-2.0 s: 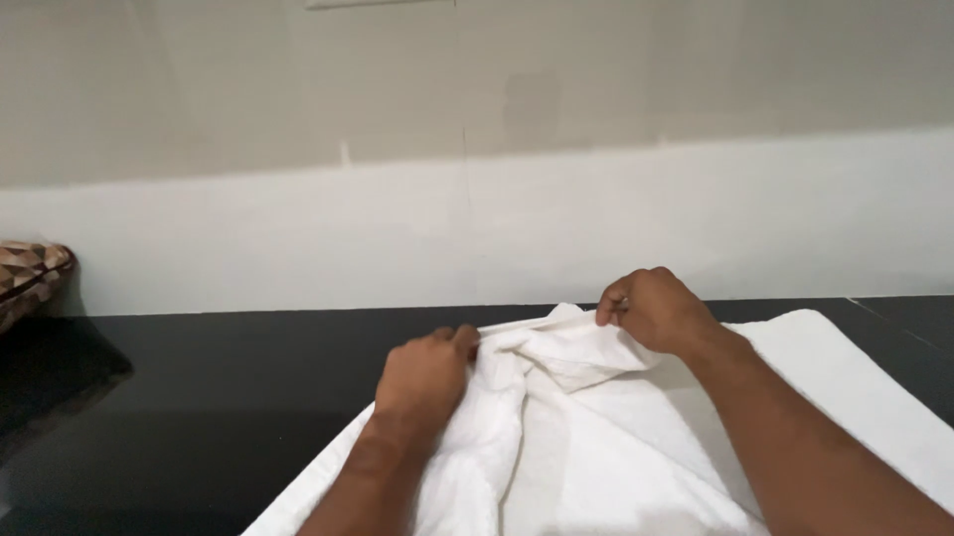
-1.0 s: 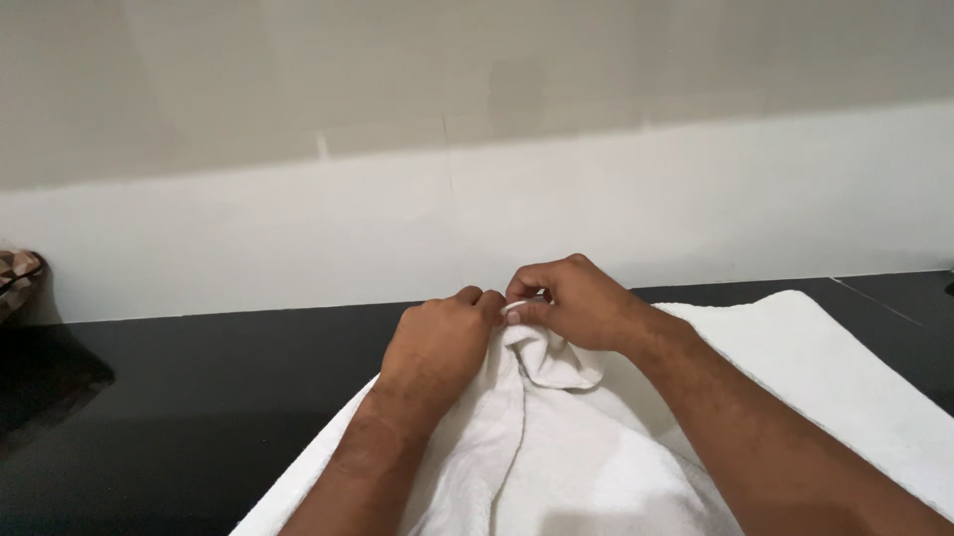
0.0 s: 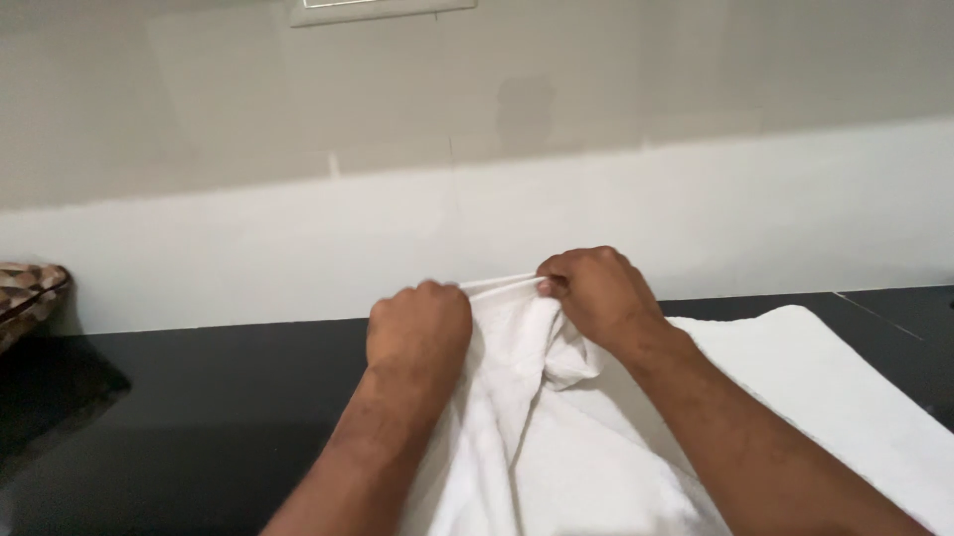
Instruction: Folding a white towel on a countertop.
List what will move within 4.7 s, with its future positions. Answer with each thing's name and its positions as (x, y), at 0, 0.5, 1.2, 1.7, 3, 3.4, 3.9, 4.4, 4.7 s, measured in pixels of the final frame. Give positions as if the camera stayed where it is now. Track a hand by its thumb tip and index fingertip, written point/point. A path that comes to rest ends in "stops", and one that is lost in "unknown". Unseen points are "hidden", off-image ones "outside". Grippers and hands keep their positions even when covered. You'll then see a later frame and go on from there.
left hand: (439, 334)/(441, 324) (450, 350)/(446, 346) (427, 353)/(439, 336) (450, 340)/(446, 335) (489, 387)/(460, 387) (446, 350)/(429, 341) (428, 364)/(429, 355) (411, 352)/(410, 334) (419, 360)/(417, 349)
right hand: (540, 283)/(539, 282) (549, 294)/(552, 296) (556, 311)/(559, 305) (572, 309)/(553, 311) (519, 321)/(519, 318) (528, 311)/(532, 310) (528, 318)/(534, 315) (520, 306)/(526, 305) (518, 305)/(525, 294)

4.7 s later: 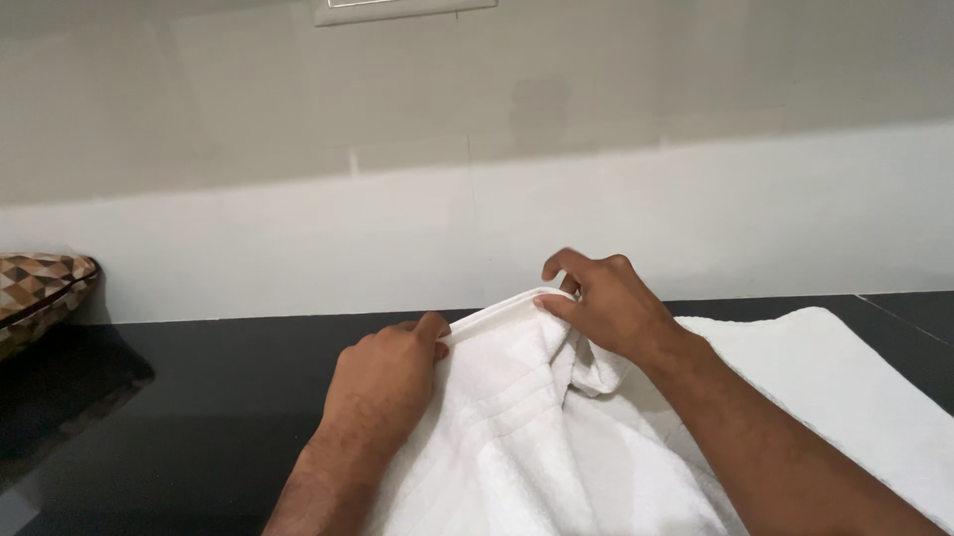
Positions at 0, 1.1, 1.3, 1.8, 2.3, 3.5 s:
white towel: (599, 424) (598, 432) (599, 431) (602, 428) (609, 423) (621, 418)
left hand: (440, 351)/(437, 340) (470, 351)/(474, 327) (475, 352)/(473, 337) (485, 414)/(464, 384) (420, 368)/(424, 387) (395, 363)/(387, 358)
right hand: (537, 300)/(544, 289) (492, 355)/(476, 325) (491, 363)/(491, 342) (536, 312)/(534, 307) (569, 300)/(573, 296) (668, 323)/(677, 280)

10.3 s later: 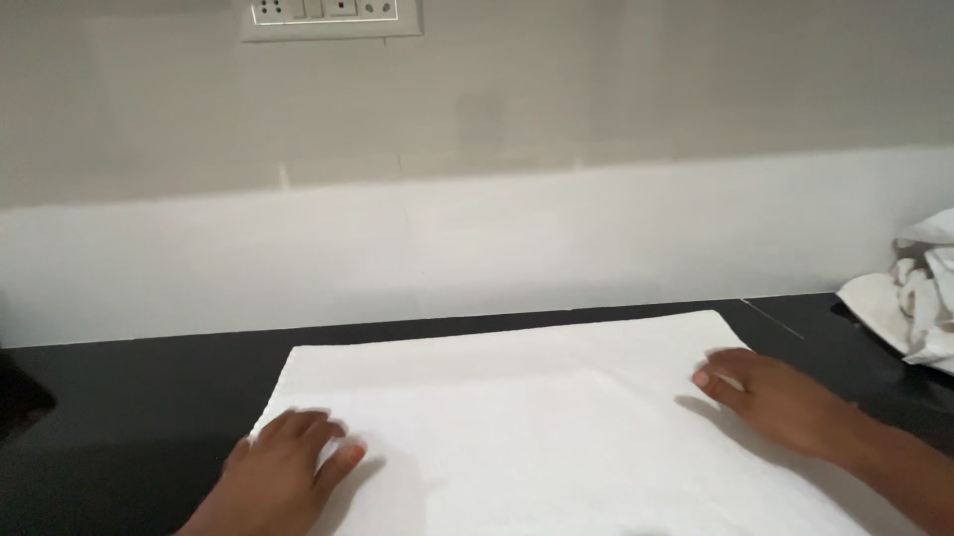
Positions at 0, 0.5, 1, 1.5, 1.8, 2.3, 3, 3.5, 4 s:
white towel: (537, 435) (537, 435) (517, 429) (520, 421) (517, 418) (512, 419) (530, 418) stops
left hand: (362, 458)/(338, 441) (362, 374)/(335, 371) (358, 366)/(344, 357) (357, 353)/(325, 346) (359, 344)/(313, 332) (358, 341)/(308, 327) (382, 322)/(389, 316) (359, 344)/(363, 341) (461, 321)/(456, 307)
right hand: (697, 387)/(710, 388) (637, 359)/(656, 362) (600, 354)/(610, 343) (611, 343)/(627, 319) (610, 332)/(624, 309) (609, 328)/(622, 311) (621, 316)/(631, 309) (665, 325)/(666, 311) (550, 323)/(551, 315)

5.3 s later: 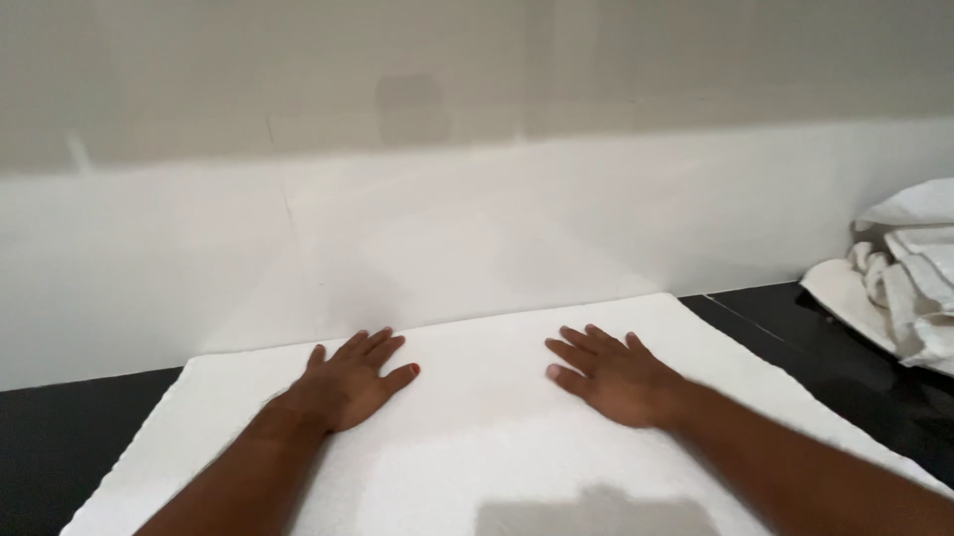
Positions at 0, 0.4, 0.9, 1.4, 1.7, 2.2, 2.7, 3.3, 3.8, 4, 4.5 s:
left hand: (415, 370)/(398, 339) (389, 367)/(381, 341) (316, 347)/(293, 323) (458, 411)/(434, 380) (290, 425)/(257, 413) (292, 421)/(261, 409) (298, 416)/(264, 404) (311, 394)/(284, 366) (583, 465)/(545, 413) (527, 480)/(493, 429) (303, 489)/(280, 461)
right hand: (555, 361)/(559, 333) (631, 353)/(631, 329) (629, 356)/(631, 330) unknown

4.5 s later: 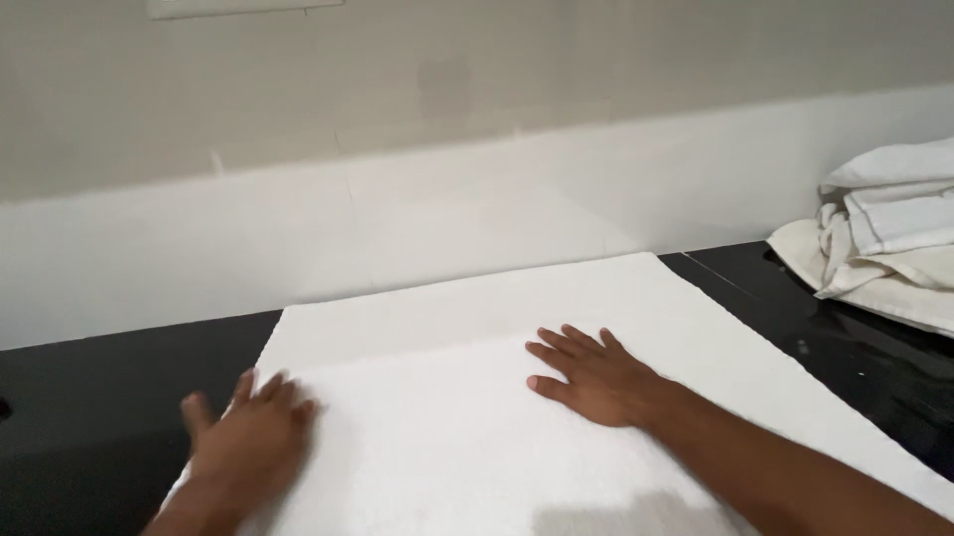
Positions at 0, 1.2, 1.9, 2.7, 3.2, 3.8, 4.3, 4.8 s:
left hand: (322, 407)/(304, 388) (490, 415)/(462, 378) (481, 412)/(457, 378) (269, 438)/(251, 409) outside/(476, 474) (331, 500)/(304, 466) (395, 354)/(382, 340) (342, 318)/(329, 328)
right hand: (534, 382)/(538, 346) (570, 430)/(568, 385) (611, 364)/(625, 326) (582, 393)/(599, 355) (545, 492)/(546, 430) (681, 398)/(693, 378) (548, 325)/(553, 316) (590, 290)/(603, 289)

